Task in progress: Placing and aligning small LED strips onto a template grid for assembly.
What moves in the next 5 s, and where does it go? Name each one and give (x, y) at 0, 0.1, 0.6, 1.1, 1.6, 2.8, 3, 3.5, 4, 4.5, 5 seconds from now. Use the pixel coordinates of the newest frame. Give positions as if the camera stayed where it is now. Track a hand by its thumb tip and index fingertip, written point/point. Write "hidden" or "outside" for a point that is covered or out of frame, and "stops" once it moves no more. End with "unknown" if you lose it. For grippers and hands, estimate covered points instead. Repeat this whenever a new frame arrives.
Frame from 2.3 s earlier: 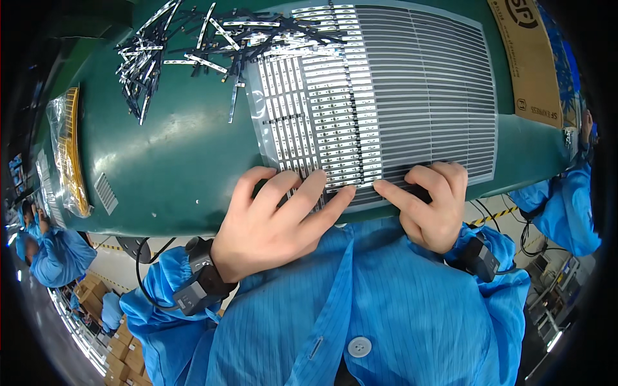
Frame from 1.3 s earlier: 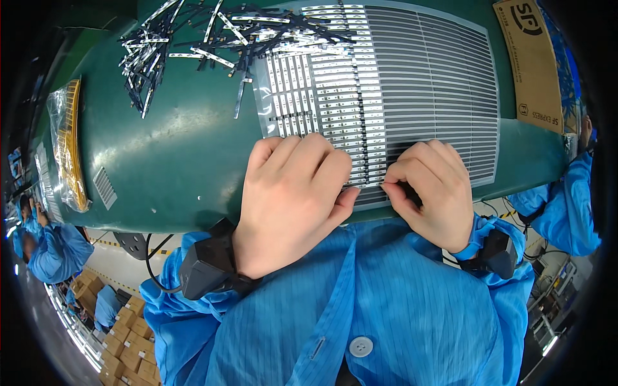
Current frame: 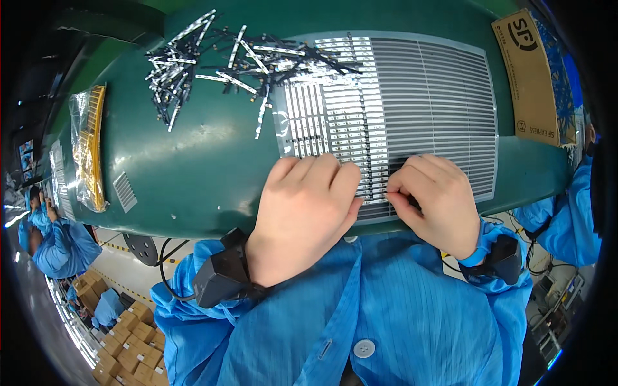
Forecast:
white and black LED strip: hidden hidden hidden hidden (388, 181) (348, 218) (342, 210) (359, 213) (379, 216) (390, 210) (369, 214)
left hand: (350, 200)/(345, 189) (347, 209)/(343, 193) (313, 79)/(313, 71) (330, 101)/(334, 91) (363, 187)/(370, 170) (340, 220)/(361, 215) (338, 212)/(356, 205) (346, 211)/(381, 190) (350, 234)/(394, 155) (309, 207)/(319, 184) (312, 219)/(332, 217)
right hand: (397, 194)/(401, 188) (397, 198)/(402, 192) (401, 196)/(406, 193) (418, 170)/(419, 164) (410, 181)/(409, 174) (565, 101)/(564, 101) (552, 88)/(553, 91) unknown

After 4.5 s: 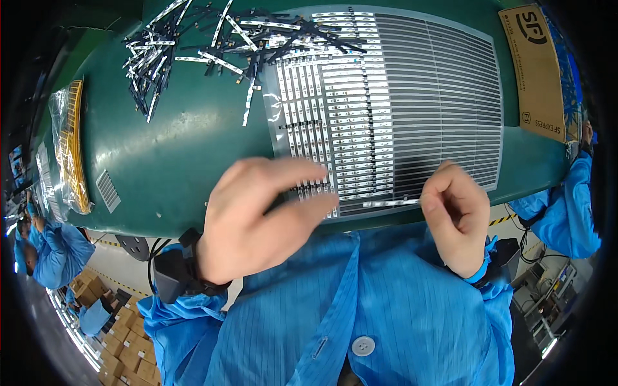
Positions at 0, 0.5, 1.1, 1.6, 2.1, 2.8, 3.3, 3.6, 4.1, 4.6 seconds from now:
white and black LED strip: (392, 203) (368, 206) (366, 205) stops
left hand: (306, 203)/(317, 179) (308, 213)/(330, 211) stops
right hand: (421, 200)/(427, 206) (394, 203)/(403, 208) (393, 202)/(400, 208) (393, 203)/(400, 209) (392, 204)/(400, 208) (390, 198)/(403, 201) (414, 193)/(429, 195) (387, 194)/(418, 193) (394, 192)/(419, 193) (397, 189)/(418, 190)

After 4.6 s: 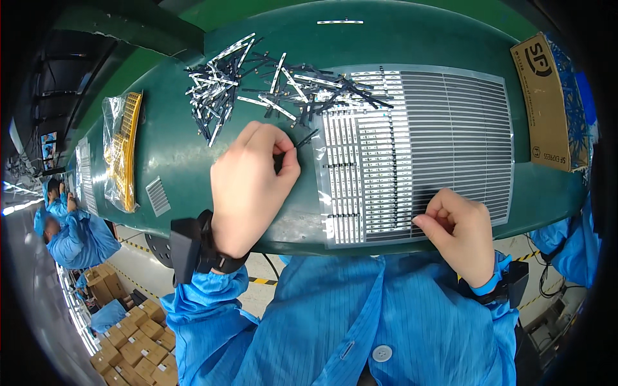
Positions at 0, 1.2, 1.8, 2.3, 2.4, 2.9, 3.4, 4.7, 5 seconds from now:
white and black LED strip: (302, 143) (391, 261) (361, 296) (341, 263) (340, 260) (355, 239) (350, 241) (392, 242) (410, 232)
blue backing film: hidden hidden (503, 188) (555, 113) (559, 112) (575, 108) hidden hidden hidden
left hand: (287, 156)/(282, 154) (359, 260)/(366, 245) (365, 274)/(379, 270) (346, 253)/(354, 251) (348, 248)/(353, 245) (355, 247)/(362, 230) (354, 246)/(365, 214) (365, 244)/(387, 203) (348, 229)/(355, 187)
right hand: (417, 221)/(434, 222) (403, 247)/(404, 246) (545, 169)/(547, 162) (563, 112)/(563, 113) (566, 108)/(566, 109) unknown

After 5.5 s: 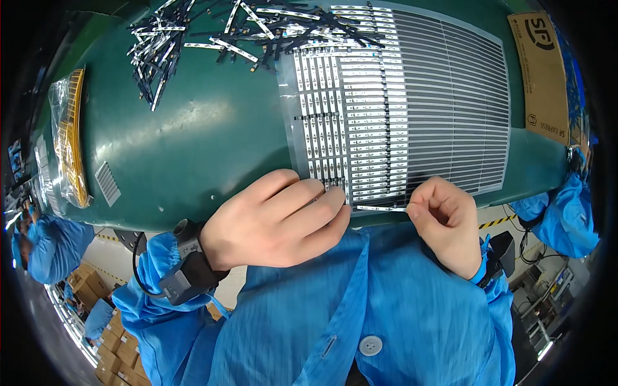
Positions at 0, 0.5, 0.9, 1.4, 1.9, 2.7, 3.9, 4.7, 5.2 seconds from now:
left hand: (316, 215)/(341, 212) (316, 213)/(343, 210) (316, 212)/(343, 210) (324, 231)/(342, 207) (327, 240)/(348, 210) (321, 234)/(349, 204) (350, 231)/(387, 204) (272, 65)/(264, 55) (295, 54)/(290, 44)
right hand: (406, 208)/(412, 212) (403, 206)/(408, 208) (401, 203)/(407, 208) (401, 202)/(407, 207) (402, 202)/(407, 203) (400, 199)/(412, 200) (396, 194)/(423, 173) (397, 193)/(418, 172) (401, 190)/(419, 173)

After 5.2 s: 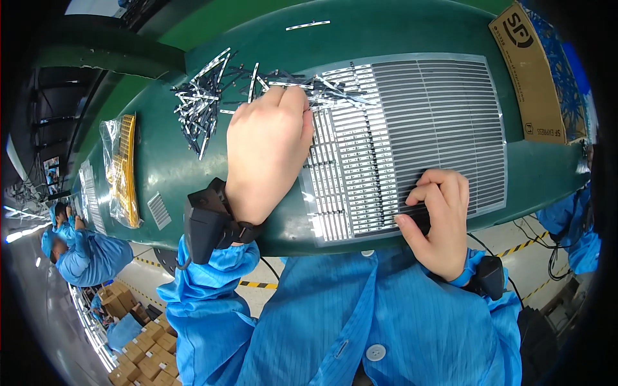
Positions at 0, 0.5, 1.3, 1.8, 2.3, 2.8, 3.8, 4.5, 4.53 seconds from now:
white and black LED strip: hidden (353, 172) (393, 265) (410, 272) (386, 312) (361, 255) (355, 234) stops
blue backing film: hidden hidden hidden (397, 226) (465, 189) (550, 92) (552, 81) hidden hidden
left hand: (303, 115)/(298, 108) (319, 190)/(317, 185) (353, 262)/(359, 258) (380, 276)/(392, 261) (369, 284)/(373, 275) (345, 247)/(339, 241) (352, 246)/(345, 212) stops
right hand: (402, 219)/(414, 202) (407, 194)/(408, 181) (394, 239)/(395, 238) (420, 208)/(415, 208) (491, 181)/(491, 175) (558, 84)/(558, 84) (566, 85)/(558, 77) (571, 87)/(565, 72) (574, 85)/(567, 79)

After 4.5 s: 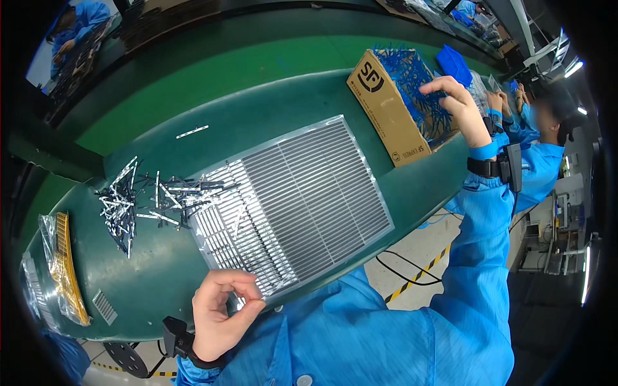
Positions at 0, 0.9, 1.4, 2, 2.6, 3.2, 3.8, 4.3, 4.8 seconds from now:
white and black LED strip: (261, 294) (259, 296) (290, 282) (295, 291) (290, 292) stops
left hand: (262, 302)/(247, 277) (262, 302)/(248, 276) (273, 298)/(260, 273) (252, 312)/(261, 303) (254, 309)/(266, 301) (255, 309)/(266, 301) (253, 315)/(261, 301) (257, 316)/(272, 297) (262, 312)/(276, 300)
right hand: (438, 92)/(430, 90) (455, 86)/(444, 89) (310, 271)/(312, 264) (316, 288)/(318, 285) (314, 288)/(315, 285) stops

